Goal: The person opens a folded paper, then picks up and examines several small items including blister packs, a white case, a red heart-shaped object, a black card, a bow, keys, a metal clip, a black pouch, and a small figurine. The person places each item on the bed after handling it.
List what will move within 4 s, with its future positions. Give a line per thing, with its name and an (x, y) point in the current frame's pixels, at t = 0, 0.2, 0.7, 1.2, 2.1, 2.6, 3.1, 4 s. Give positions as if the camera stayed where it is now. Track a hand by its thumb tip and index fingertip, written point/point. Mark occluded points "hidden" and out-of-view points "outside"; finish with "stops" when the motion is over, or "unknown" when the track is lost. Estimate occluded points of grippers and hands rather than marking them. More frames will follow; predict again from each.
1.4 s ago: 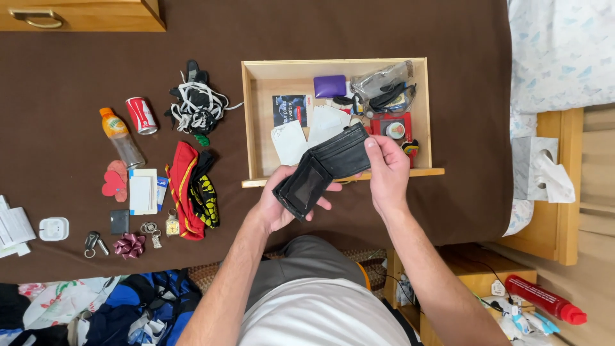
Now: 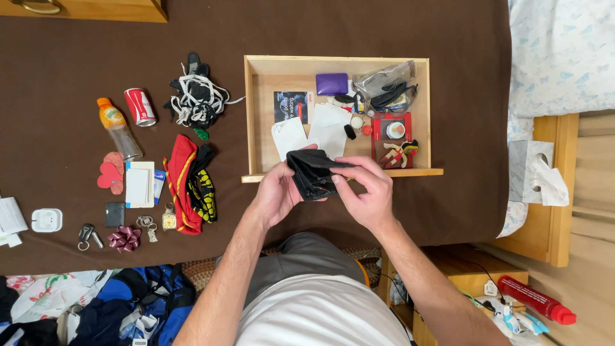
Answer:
black leather wallet: (313, 173) (313, 171) (322, 165) (328, 169) (320, 153) (307, 180) (309, 183) (310, 175)
brown leather wallet: (386, 154) (386, 154) (386, 154) (386, 154) (386, 154) (386, 154) (386, 154) (392, 126)
left hand: (295, 172)/(316, 144) (295, 169)/(314, 144) (315, 166)/(314, 143) (320, 174)/(323, 156) (309, 161)/(314, 155) (274, 158)/(295, 174) (276, 162)/(298, 185) (286, 176)/(294, 166)
right hand: (335, 173)/(332, 171) (338, 172)/(333, 168) (343, 167)/(339, 146) (333, 160)/(335, 141) (322, 179)/(317, 169) (396, 153)/(396, 144) (388, 160)/(394, 150) (398, 135)/(399, 128)

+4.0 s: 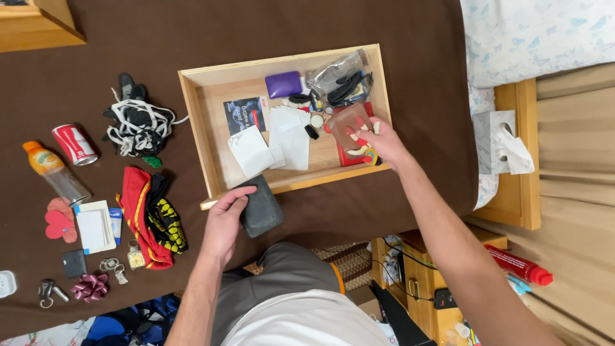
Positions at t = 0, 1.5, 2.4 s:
black leather wallet: (258, 206) (162, 295) (162, 295)
brown leather wallet: (349, 125) (186, 272) (142, 302)
small colorful figurine: (366, 148) (240, 243) (233, 243)
left hand: (243, 199)/(250, 186) (180, 265)/(187, 255) (128, 315)/(136, 286)
right hand: (357, 133)/(358, 124) (232, 230)/(233, 223) (193, 253)/(197, 241)

